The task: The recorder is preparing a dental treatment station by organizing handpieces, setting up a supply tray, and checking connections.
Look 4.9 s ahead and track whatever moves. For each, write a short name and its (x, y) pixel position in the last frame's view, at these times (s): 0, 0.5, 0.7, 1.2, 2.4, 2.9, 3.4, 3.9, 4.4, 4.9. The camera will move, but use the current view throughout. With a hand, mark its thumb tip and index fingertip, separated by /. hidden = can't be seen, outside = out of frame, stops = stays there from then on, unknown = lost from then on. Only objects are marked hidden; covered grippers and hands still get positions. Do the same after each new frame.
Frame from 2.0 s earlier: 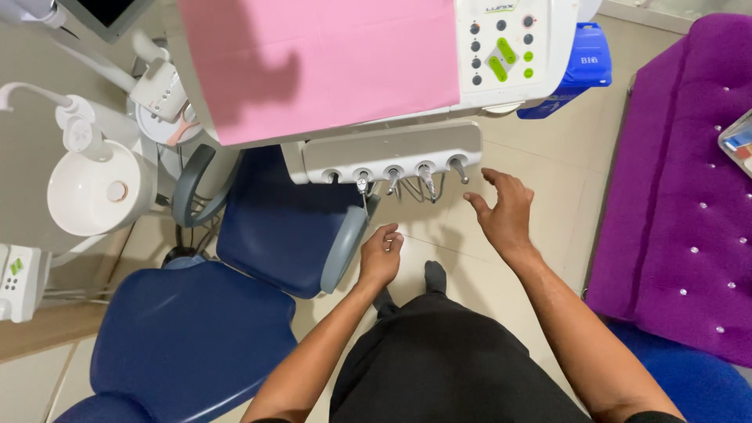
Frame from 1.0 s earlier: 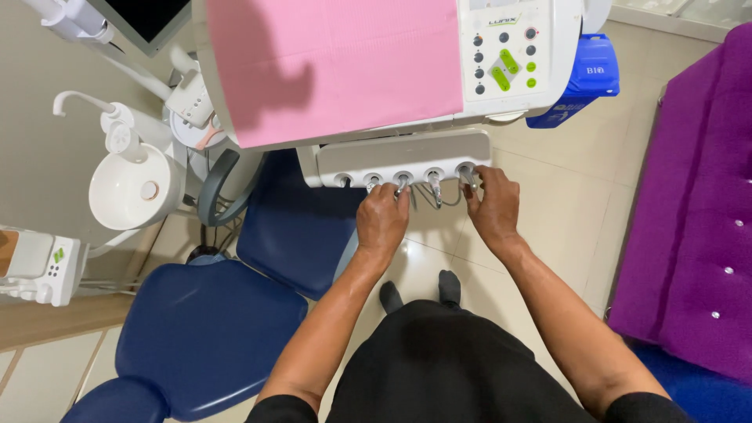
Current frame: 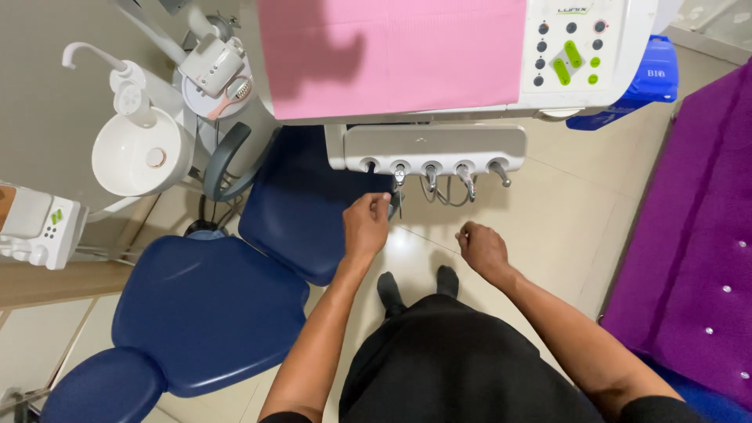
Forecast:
chrome air-water syringe with thin tip: (399, 175) (406, 178) (408, 180) (409, 175) (409, 184) (405, 176) (406, 177) (418, 176) stops
left hand: (385, 192)/(382, 197) (412, 194)/(412, 197) (415, 199)/(411, 203) (419, 194)/(415, 185) (418, 182)/(405, 178) (415, 178)/(399, 176) (417, 177)/(402, 181) (420, 198)/(399, 188) (431, 287)/(426, 276) (545, 304)/(536, 292)
right hand: (460, 232)/(465, 234) (453, 243)/(459, 244) (451, 244)/(457, 246) (452, 250)/(458, 250) (425, 229)/(428, 219) (415, 208)/(413, 181) (417, 212)/(414, 183) (445, 225)/(454, 205) (486, 253)/(489, 244) (605, 298)/(600, 289)

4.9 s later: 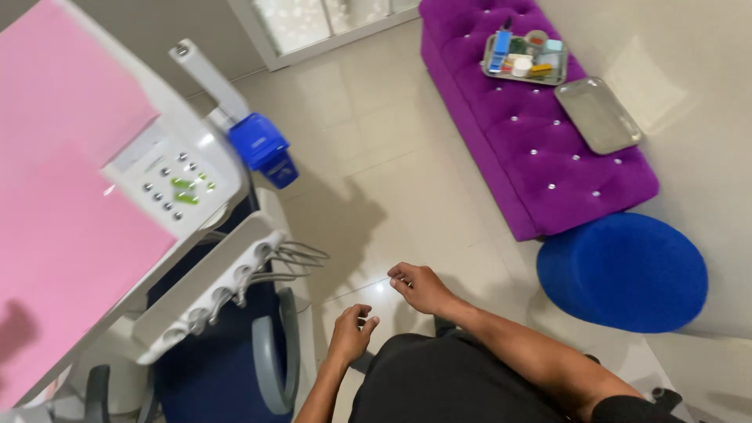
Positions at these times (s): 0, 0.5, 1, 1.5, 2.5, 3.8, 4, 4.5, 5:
steel tray of dental supplies: (525, 59) (525, 59) (525, 59) (525, 59) (528, 71) (488, 115) (469, 173) (410, 296) (298, 391)
left hand: (376, 317)/(368, 310) (451, 240)/(444, 231) (476, 129)/(471, 126) (500, 36)/(491, 47) (493, 38)/(484, 62) (445, 129)/(434, 147) (434, 209)/(430, 223) (379, 409)/(377, 393) outside
right hand: (393, 281)/(391, 275) (490, 210)/(487, 208) (522, 128)/(521, 128) (560, 64)/(555, 68) (569, 74)/(567, 77) (513, 62)/(503, 70) (477, 110)/(468, 118) (398, 208)/(390, 216) (298, 297)/(289, 298)

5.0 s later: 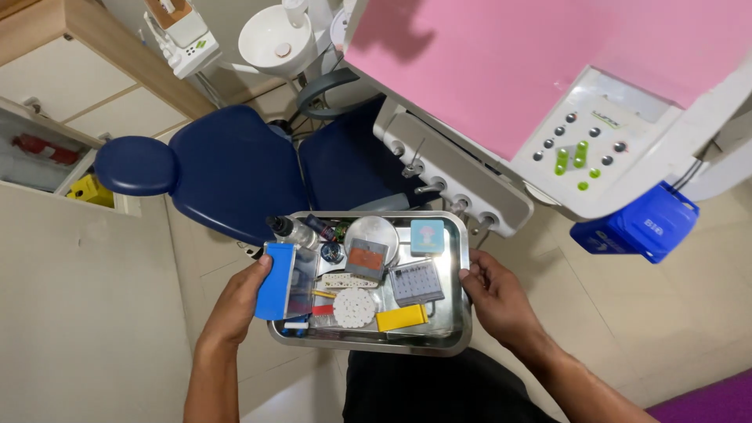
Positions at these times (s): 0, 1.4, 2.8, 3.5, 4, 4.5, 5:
steel tray of dental supplies: (370, 282) (363, 160) (376, 167) (380, 173) (381, 172) (381, 173) (377, 164)
small clear bottle with black cap: (290, 230) (290, 230) (290, 230) (331, 169) (336, 162) stops
left hand: (264, 257)/(288, 270) (320, 162)/(325, 162) (335, 167)/(342, 168) (336, 169)/(329, 175) (344, 169)/(337, 160) (342, 170)/(336, 165) (343, 168)/(336, 166)
right hand: (462, 272)/(456, 257) (399, 140)/(398, 135) (405, 146)/(406, 142) (406, 149)/(408, 146) (407, 149)/(408, 146) (406, 149)/(409, 147) (384, 143)/(383, 136)

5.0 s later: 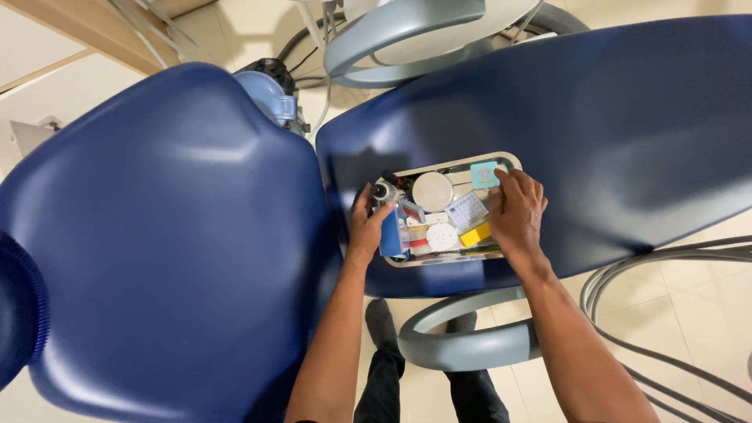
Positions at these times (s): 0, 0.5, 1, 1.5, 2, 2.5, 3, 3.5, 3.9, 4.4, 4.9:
small clear bottle with black cap: (383, 193) (400, 196) (400, 196) hidden hidden hidden hidden hidden hidden hidden hidden
left hand: (390, 204)/(371, 185) (384, 246)/(356, 223) outside/(466, 420) outside outside outside outside outside outside outside outside
right hand: (497, 189)/(496, 172) (487, 249)/(486, 228) outside outside outside outside outside outside outside outside outside

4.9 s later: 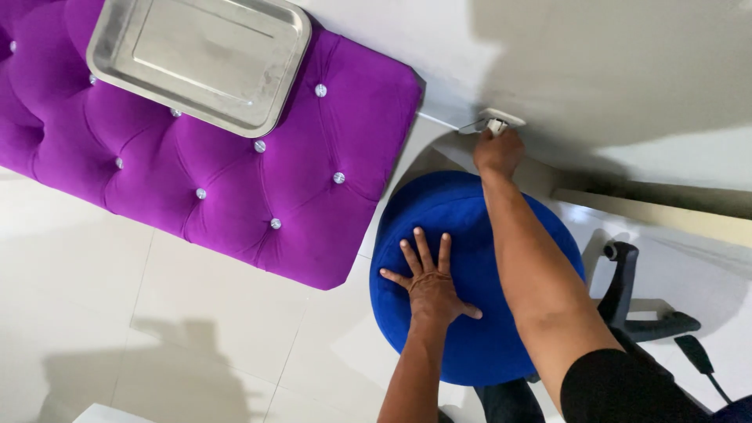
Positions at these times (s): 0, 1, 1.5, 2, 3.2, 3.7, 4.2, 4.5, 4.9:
white power plug: (496, 127) (490, 119) (493, 115) (485, 119) (597, 207) hidden hidden hidden hidden
left hand: (478, 319)/(443, 235) (485, 314)/(442, 230) (484, 309)/(442, 225) (484, 308)/(439, 223) outside outside outside outside outside
right hand: (488, 127)/(498, 133) (475, 121)/(492, 119) (480, 117)/(493, 115) (480, 121)/(486, 116) (584, 365)/(582, 348) outside outside outside outside

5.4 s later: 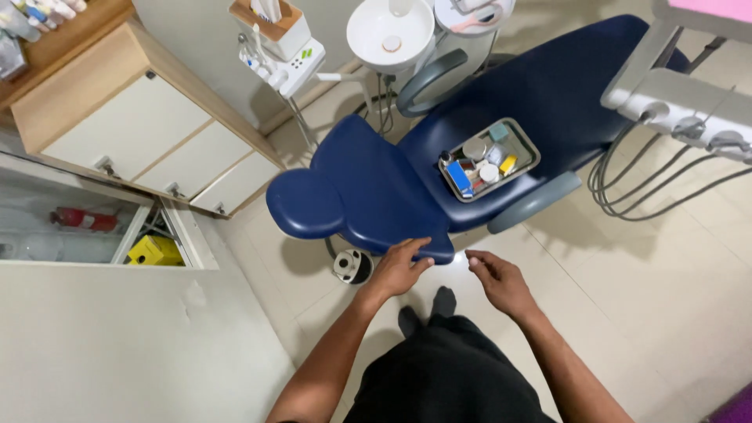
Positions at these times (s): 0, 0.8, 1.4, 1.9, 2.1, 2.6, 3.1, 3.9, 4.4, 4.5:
left hand: (434, 264)/(430, 241) (324, 214)/(325, 198) (316, 211)/(312, 188) (422, 268)/(420, 242) (499, 253)/(505, 224) (629, 190)/(661, 138) (633, 197)/(642, 146) (629, 189)/(643, 135) stops
right hand: (472, 259)/(467, 253) (305, 244)/(320, 225) (401, 251)/(415, 235) (607, 324)/(612, 313) (685, 330)/(687, 316) outside outside outside stops

